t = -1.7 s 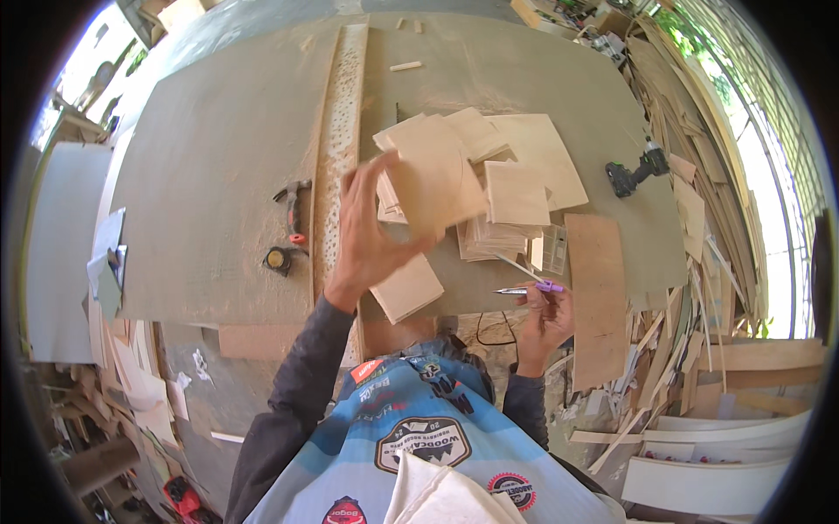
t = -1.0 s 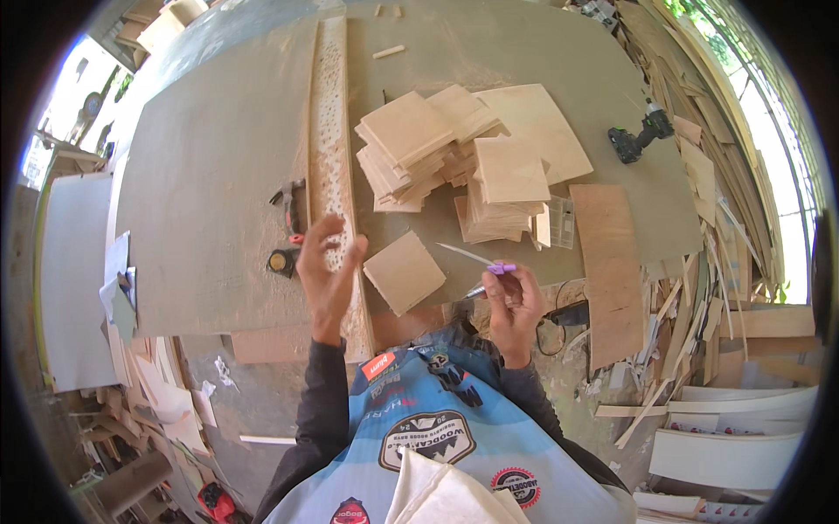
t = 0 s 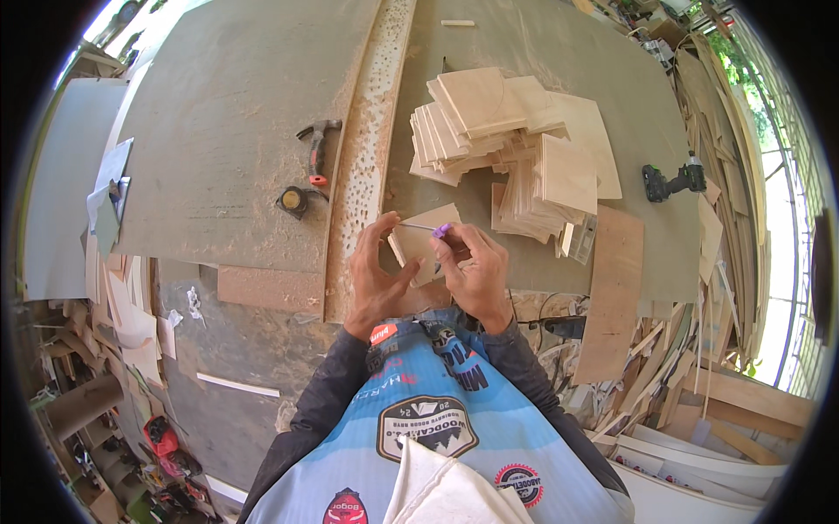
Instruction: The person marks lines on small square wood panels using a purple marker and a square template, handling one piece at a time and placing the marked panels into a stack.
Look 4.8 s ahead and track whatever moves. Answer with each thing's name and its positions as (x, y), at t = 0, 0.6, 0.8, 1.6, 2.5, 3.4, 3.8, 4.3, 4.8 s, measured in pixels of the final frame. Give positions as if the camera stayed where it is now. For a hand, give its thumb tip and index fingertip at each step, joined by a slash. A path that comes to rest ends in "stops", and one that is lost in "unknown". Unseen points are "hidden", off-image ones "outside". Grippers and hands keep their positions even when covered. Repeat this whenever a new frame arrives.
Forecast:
purple-topped drawing compass: (438, 232) (433, 233) (434, 233) (434, 238) (434, 243) (438, 209) (429, 187) (482, 196) (562, 273)
square plywood panel: (427, 242) (427, 242) (427, 242) (427, 242) (427, 242) (427, 242) (427, 242) (437, 243) (482, 111)
left hand: (417, 261)/(395, 216) (418, 260)/(396, 217) (418, 260)/(397, 217) (417, 261)/(401, 217) (417, 260)/(405, 219) (419, 260)/(404, 213) (420, 259)/(402, 209) (434, 281)/(405, 210) (473, 161)/(435, 68)
right hand: (436, 240)/(442, 230) (432, 240)/(438, 232) (431, 241)/(437, 232) (425, 247)/(436, 242) (424, 251)/(436, 246) (440, 221)/(446, 210) (436, 194)/(436, 182) (483, 204)/(489, 191) (551, 273)/(561, 270)

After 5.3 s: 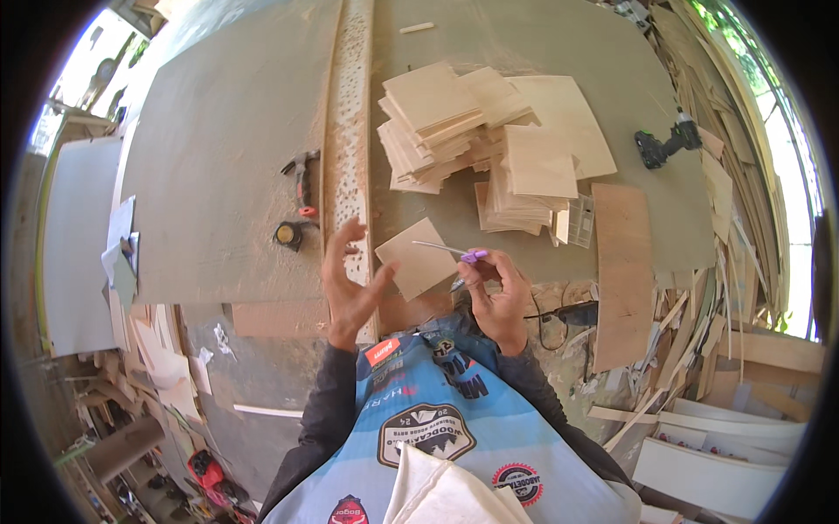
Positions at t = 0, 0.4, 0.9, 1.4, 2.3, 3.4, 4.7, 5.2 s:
purple-topped drawing compass: (467, 257) (442, 242) (420, 253) (416, 253) (409, 261) (412, 262) (401, 214) (528, 263)
square plywood panel: (416, 258) (416, 258) (416, 258) (416, 258) (416, 258) (416, 258) (416, 258) (422, 221)
left hand: (396, 260)/(356, 215) (420, 290)/(384, 235) (402, 276)/(376, 240) (403, 275)/(376, 241) (401, 278)/(381, 245) (403, 275)/(382, 245) (411, 280)/(380, 240) (416, 264)/(373, 201)
right hand: (463, 265)/(472, 253) (434, 253)/(443, 243) (417, 262)/(424, 251) (412, 262)/(419, 251) (404, 270)/(415, 265) (406, 271)/(419, 265) (409, 216)/(408, 207) (521, 266)/(532, 257)

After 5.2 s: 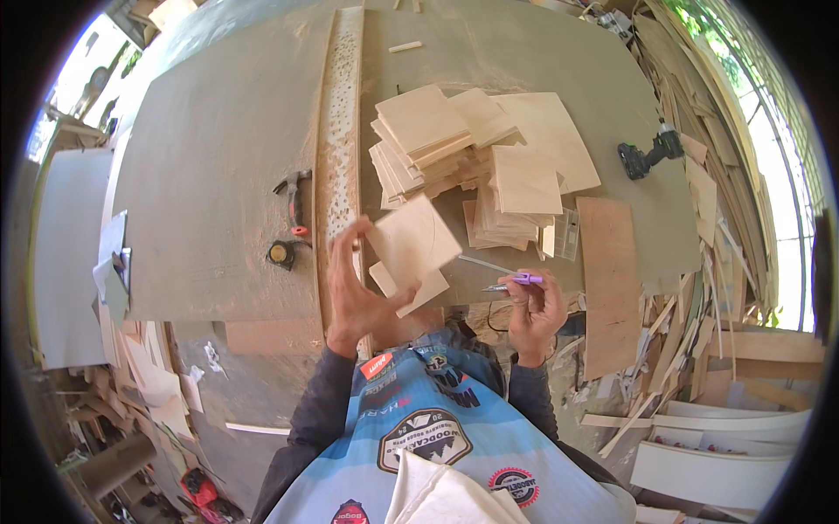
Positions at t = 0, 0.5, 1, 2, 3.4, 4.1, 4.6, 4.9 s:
purple-topped drawing compass: (516, 278) (487, 276) (422, 270) (403, 272) (403, 281) (408, 272) (403, 241) (396, 230)
square plywood panel: (413, 240) (423, 115) stops
left hand: (408, 282)/(366, 221) (402, 198)/(349, 150) (397, 295)/(366, 259) (398, 294)/(372, 260) unknown
right hand: (509, 281)/(520, 271) (480, 283)/(490, 272) (419, 279)/(425, 269) (401, 281)/(407, 272) (399, 290)/(410, 284) (405, 284)/(412, 275) (409, 248)/(410, 236) (404, 235)/(401, 225)

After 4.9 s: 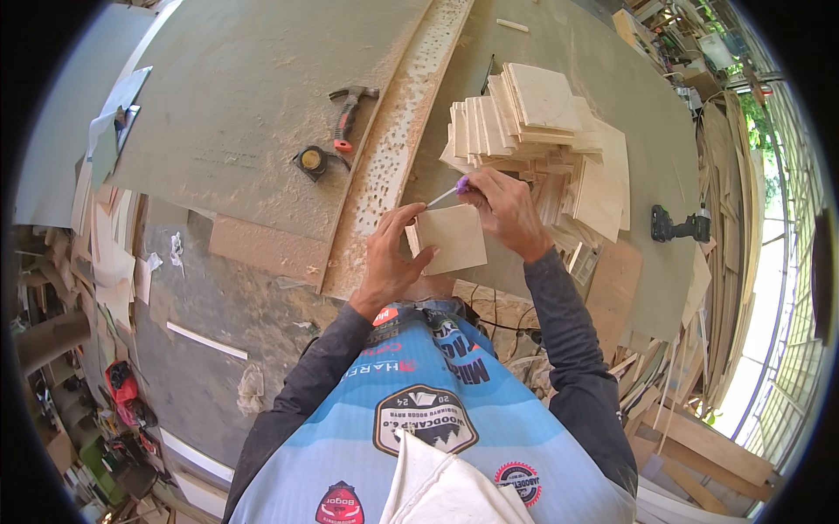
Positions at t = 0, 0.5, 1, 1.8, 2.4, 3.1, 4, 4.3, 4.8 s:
purple-topped drawing compass: (459, 187) (480, 198) (561, 285) (484, 239) (457, 229) (447, 231) (444, 240) (445, 239) (451, 237)
square plywood panel: (451, 238) (451, 237) (527, 146) (544, 92) stops
left hand: (432, 248)/(423, 205) (440, 268)/(429, 205) (500, 187)/(487, 89) (426, 252)/(411, 202) (429, 251)/(418, 204) (428, 250)/(421, 207) stops
right hand: (464, 195)/(469, 184) (488, 203)/(491, 191) (547, 286)/(559, 283) (479, 247)/(487, 236) (451, 237)/(460, 226) (441, 241)/(450, 229) (437, 247)/(448, 236) (438, 248)/(447, 236) (443, 245)/(454, 234)

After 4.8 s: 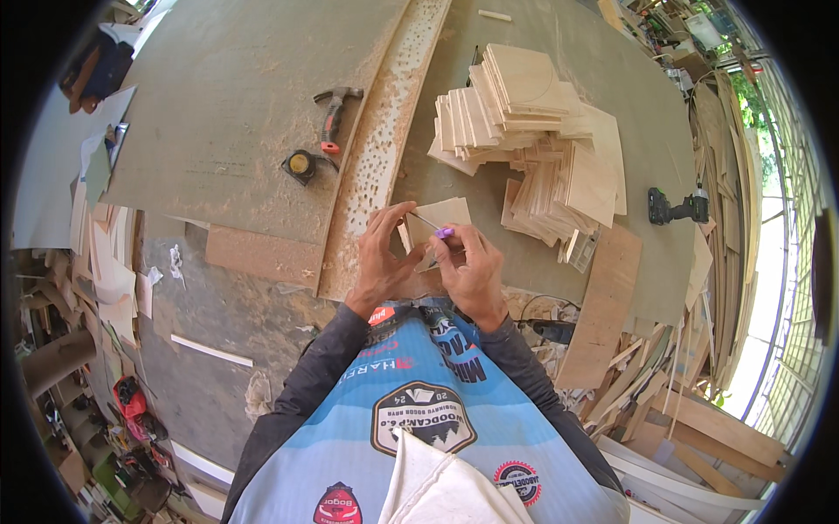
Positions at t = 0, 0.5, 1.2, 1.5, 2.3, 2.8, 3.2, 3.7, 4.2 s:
purple-topped drawing compass: (442, 232) (449, 202) (493, 198) (551, 258) (482, 242) (443, 228) (439, 228) (437, 234) (435, 237)
square plywood panel: (442, 233) (442, 233) (443, 234) (460, 200) (531, 77) stops
left hand: (422, 247)/(414, 204) (423, 247)/(411, 203) (432, 268)/(416, 199) (442, 241)/(421, 157) (415, 233)/(395, 181) (418, 249)/(407, 203) (417, 247)/(407, 202) (418, 245)/(411, 205) (418, 247)/(413, 206)
right hand: (435, 241)/(445, 229) (450, 211)/(457, 200) (493, 206)/(497, 194) (544, 260)/(554, 252) (477, 249)/(484, 239) (439, 239)/(445, 225) (436, 238)/(442, 226) (431, 242)/(441, 233) (428, 246)/(439, 236)

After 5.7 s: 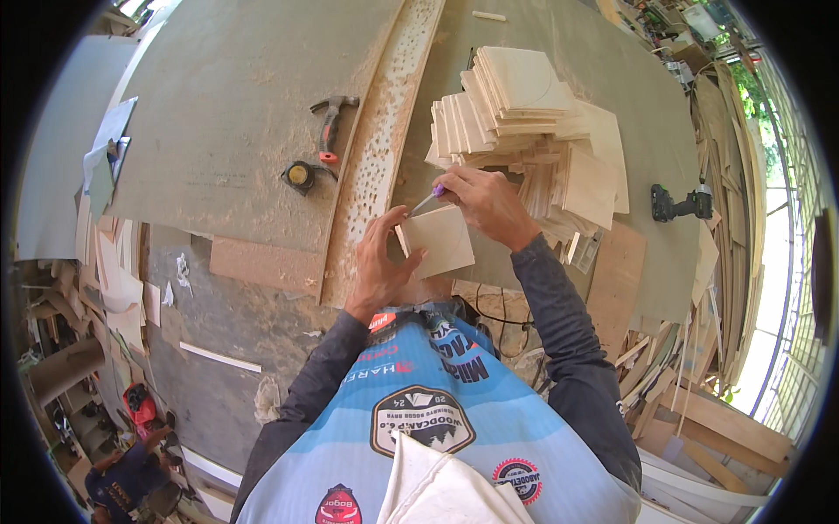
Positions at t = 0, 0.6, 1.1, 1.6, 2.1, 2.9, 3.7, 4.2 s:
purple-topped drawing compass: (435, 193) (534, 263) (500, 263) (454, 246) (430, 238) (425, 238) (432, 243) (431, 243)
square plywood panel: (437, 241) (442, 217) (530, 80) stops
left hand: (420, 252)/(404, 207) (428, 256)/(401, 176) (503, 127)/(453, 35) (407, 259)/(393, 216) (409, 258)/(399, 215) (410, 257)/(400, 216) (415, 258)/(402, 217) (417, 256)/(398, 211)
right hand: (442, 196)/(442, 185) (524, 265)/(535, 258) (490, 268)/(502, 258) (449, 256)/(457, 244) (425, 247)/(434, 236) (422, 249)/(429, 239) (426, 251)/(434, 245) (426, 251)/(434, 245)

